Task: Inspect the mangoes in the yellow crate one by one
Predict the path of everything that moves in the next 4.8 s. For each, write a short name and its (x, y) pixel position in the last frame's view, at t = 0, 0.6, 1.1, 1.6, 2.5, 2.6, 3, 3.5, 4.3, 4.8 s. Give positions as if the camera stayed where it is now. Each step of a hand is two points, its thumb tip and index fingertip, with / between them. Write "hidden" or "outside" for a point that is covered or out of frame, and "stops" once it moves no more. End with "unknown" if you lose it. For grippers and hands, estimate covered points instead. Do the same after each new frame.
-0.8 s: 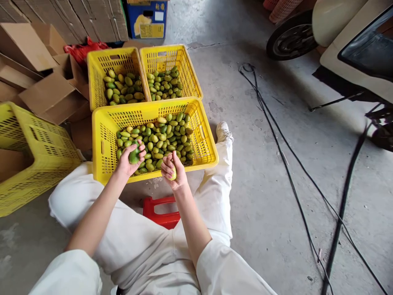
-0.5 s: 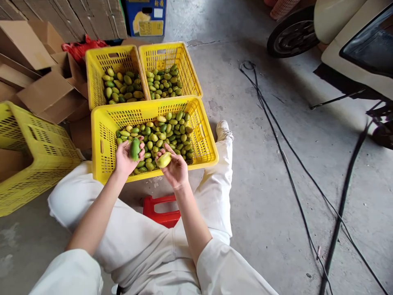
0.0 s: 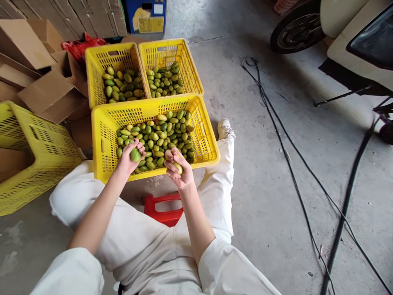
dark green mango: (135, 155) (133, 151) (135, 154) (133, 147) (130, 151) stops
yellow-green mango: (176, 167) (175, 170) (176, 164) (176, 158) (176, 153) (177, 154) (181, 154) (179, 157) (176, 162) (175, 155)
left hand: (140, 142)/(136, 143) (133, 137)/(136, 144) (140, 141)/(137, 143) (128, 136)/(134, 138) (132, 135)/(132, 141) (131, 135)/(131, 141) (120, 134)/(129, 142) stops
right hand: (172, 157)/(176, 156) (174, 148)/(170, 163) (178, 150)/(172, 156) (174, 149)/(175, 148) (173, 150)/(173, 143) (179, 148)/(176, 143) (185, 148)/(183, 142) (187, 147)/(179, 146) (180, 150)/(175, 144) (176, 152)/(175, 142)

